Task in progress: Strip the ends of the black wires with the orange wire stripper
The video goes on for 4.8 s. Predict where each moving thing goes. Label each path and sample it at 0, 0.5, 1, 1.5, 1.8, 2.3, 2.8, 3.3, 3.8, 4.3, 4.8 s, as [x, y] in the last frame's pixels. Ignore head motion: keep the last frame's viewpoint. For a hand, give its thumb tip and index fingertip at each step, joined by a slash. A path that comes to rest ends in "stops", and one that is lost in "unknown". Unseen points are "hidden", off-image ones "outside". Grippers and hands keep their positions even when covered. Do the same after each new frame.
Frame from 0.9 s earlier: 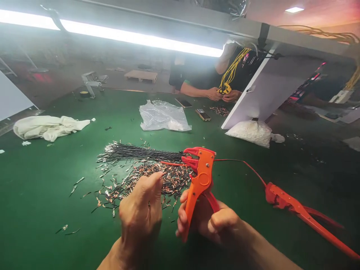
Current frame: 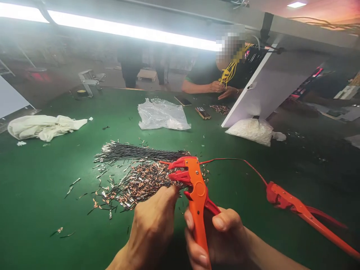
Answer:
orange wire stripper: [199, 192] [198, 190] [195, 191] [193, 189] [191, 187] [214, 177] [212, 180] [206, 190] [203, 202] [202, 207] [202, 208]
black wire: hidden hidden [181, 192] [180, 188] [182, 190] [186, 193] [183, 191] [170, 179] [164, 175] [165, 179] [166, 182]
left hand: [170, 197]/[180, 191] [173, 199]/[182, 197] [175, 197]/[182, 198] [176, 194]/[182, 196] [173, 195]/[180, 199] [177, 199]/[185, 196] [175, 198]/[182, 195] [159, 186]/[165, 180] [150, 182]/[157, 177] [151, 182]/[159, 177] [150, 185]/[161, 180]
right hand: [215, 219]/[190, 226] [206, 210]/[199, 233] [201, 204]/[193, 235] [198, 199]/[194, 227] [195, 197]/[192, 223] [206, 200]/[195, 187] [215, 211]/[191, 189] [216, 238]/[184, 213] [218, 252]/[181, 225] [215, 259]/[178, 226] [217, 263]/[182, 225]

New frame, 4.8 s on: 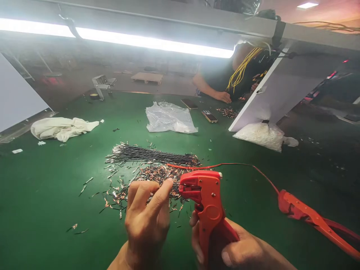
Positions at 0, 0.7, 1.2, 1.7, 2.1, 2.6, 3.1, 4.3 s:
orange wire stripper: [211, 213] [214, 217] [214, 214] [214, 207] [211, 208] [212, 206] [216, 209] [213, 204]
left hand: [161, 187]/[173, 183] [162, 190]/[177, 187] [163, 193]/[175, 187] [171, 188]/[178, 183] [172, 189]/[178, 188] [170, 191]/[177, 187] [169, 190]/[180, 190] [173, 189]/[182, 187]
right hand: outside/[192, 229] [224, 262]/[195, 238] [225, 254]/[209, 244] [218, 239]/[213, 243] [223, 249]/[204, 244] [223, 243]/[204, 244] [222, 240]/[207, 246] [221, 235]/[205, 240]

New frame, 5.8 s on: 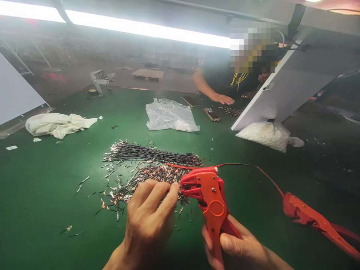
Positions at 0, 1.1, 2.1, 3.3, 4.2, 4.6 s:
left hand: [169, 190]/[178, 187] [165, 190]/[176, 185] [164, 194]/[177, 187] [170, 195]/[179, 193] [176, 195]/[182, 194] [177, 193]/[183, 197]
right hand: [225, 241]/[213, 252] [222, 237]/[199, 218] [218, 250]/[201, 246] [221, 244]/[211, 247] [223, 239]/[209, 248] [227, 239]/[214, 251]

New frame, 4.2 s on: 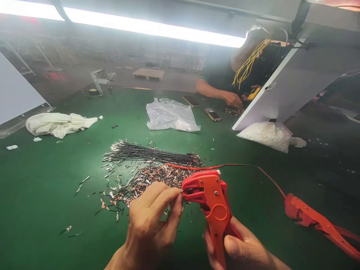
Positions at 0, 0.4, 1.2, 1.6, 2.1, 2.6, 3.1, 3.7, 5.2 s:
orange wire stripper: [219, 213] [222, 215] [218, 214] [221, 212] [224, 189] [195, 219] [192, 222] stops
black wire: [183, 192] [184, 195] [183, 191] [182, 192] [180, 189] [187, 192] [194, 194] [195, 202] [188, 197]
left hand: [175, 197]/[182, 196] [177, 195]/[183, 199] [175, 193]/[180, 195] [173, 191]/[178, 194] [170, 191]/[177, 194] [175, 198]/[185, 193] [180, 202]/[194, 201] [190, 209]/[193, 219] [182, 204]/[187, 199]
right hand: [223, 242]/[209, 251] [228, 242]/[214, 254] [231, 235]/[205, 243] [236, 234]/[208, 241] [219, 200]/[222, 187] [194, 237]/[198, 205] [204, 196]/[197, 192] [202, 200]/[198, 207] [194, 198]/[191, 204]

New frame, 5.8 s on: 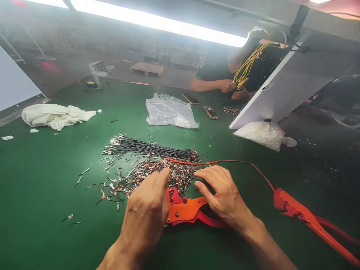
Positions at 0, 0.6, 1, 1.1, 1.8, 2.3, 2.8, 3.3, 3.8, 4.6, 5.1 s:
orange wire stripper: [190, 210] [190, 209] [203, 172] [200, 177] [191, 191] [190, 192] [200, 178] [203, 176] [196, 187] [194, 192] [197, 189]
left hand: [157, 186]/[169, 172] [155, 180]/[160, 174] [160, 180]/[164, 176] [161, 183]/[165, 177] [165, 194]/[173, 187] [169, 199]/[175, 194] [183, 216]/[178, 184] [186, 214]/[187, 186] [171, 197]/[178, 191] [165, 198]/[179, 189] [169, 202]/[181, 195]
right hand: [198, 183]/[194, 177] [203, 218]/[200, 203] [207, 216]/[191, 186] [206, 225]/[189, 190] [210, 244]/[183, 220] [212, 260]/[177, 221] [207, 233]/[190, 195] [209, 231]/[197, 198] [218, 253]/[184, 209] [207, 224]/[185, 223] [207, 209]/[192, 224]

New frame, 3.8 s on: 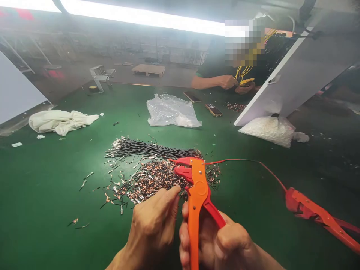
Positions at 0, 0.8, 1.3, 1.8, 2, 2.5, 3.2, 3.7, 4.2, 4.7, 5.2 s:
orange wire stripper: [200, 191] [197, 197] [201, 194] [198, 192] [196, 190] [196, 188] [190, 197] [196, 189] [200, 185] [197, 189] [212, 181]
black wire: [183, 191] [184, 193] [186, 193] [183, 192] [181, 191] [178, 188] [172, 185] [171, 181] [177, 188] [184, 196] [192, 205]
left hand: [174, 201]/[182, 195] [168, 202]/[182, 193] [173, 206]/[185, 199] [176, 203]/[184, 201] [176, 202]/[182, 201] [168, 195]/[174, 188] [181, 194]/[183, 197] [173, 192]/[174, 187] [194, 225]/[192, 196] [188, 217]/[190, 195] [180, 208]/[189, 203]
right hand: [227, 263]/[188, 215] [212, 231]/[190, 229] [213, 214]/[197, 230] [203, 206]/[195, 227] [201, 203]/[196, 224] [199, 207]/[188, 208] [196, 232]/[186, 233] [208, 224]/[187, 213] [206, 230]/[192, 220] [209, 239]/[191, 215] [219, 212]/[197, 186]

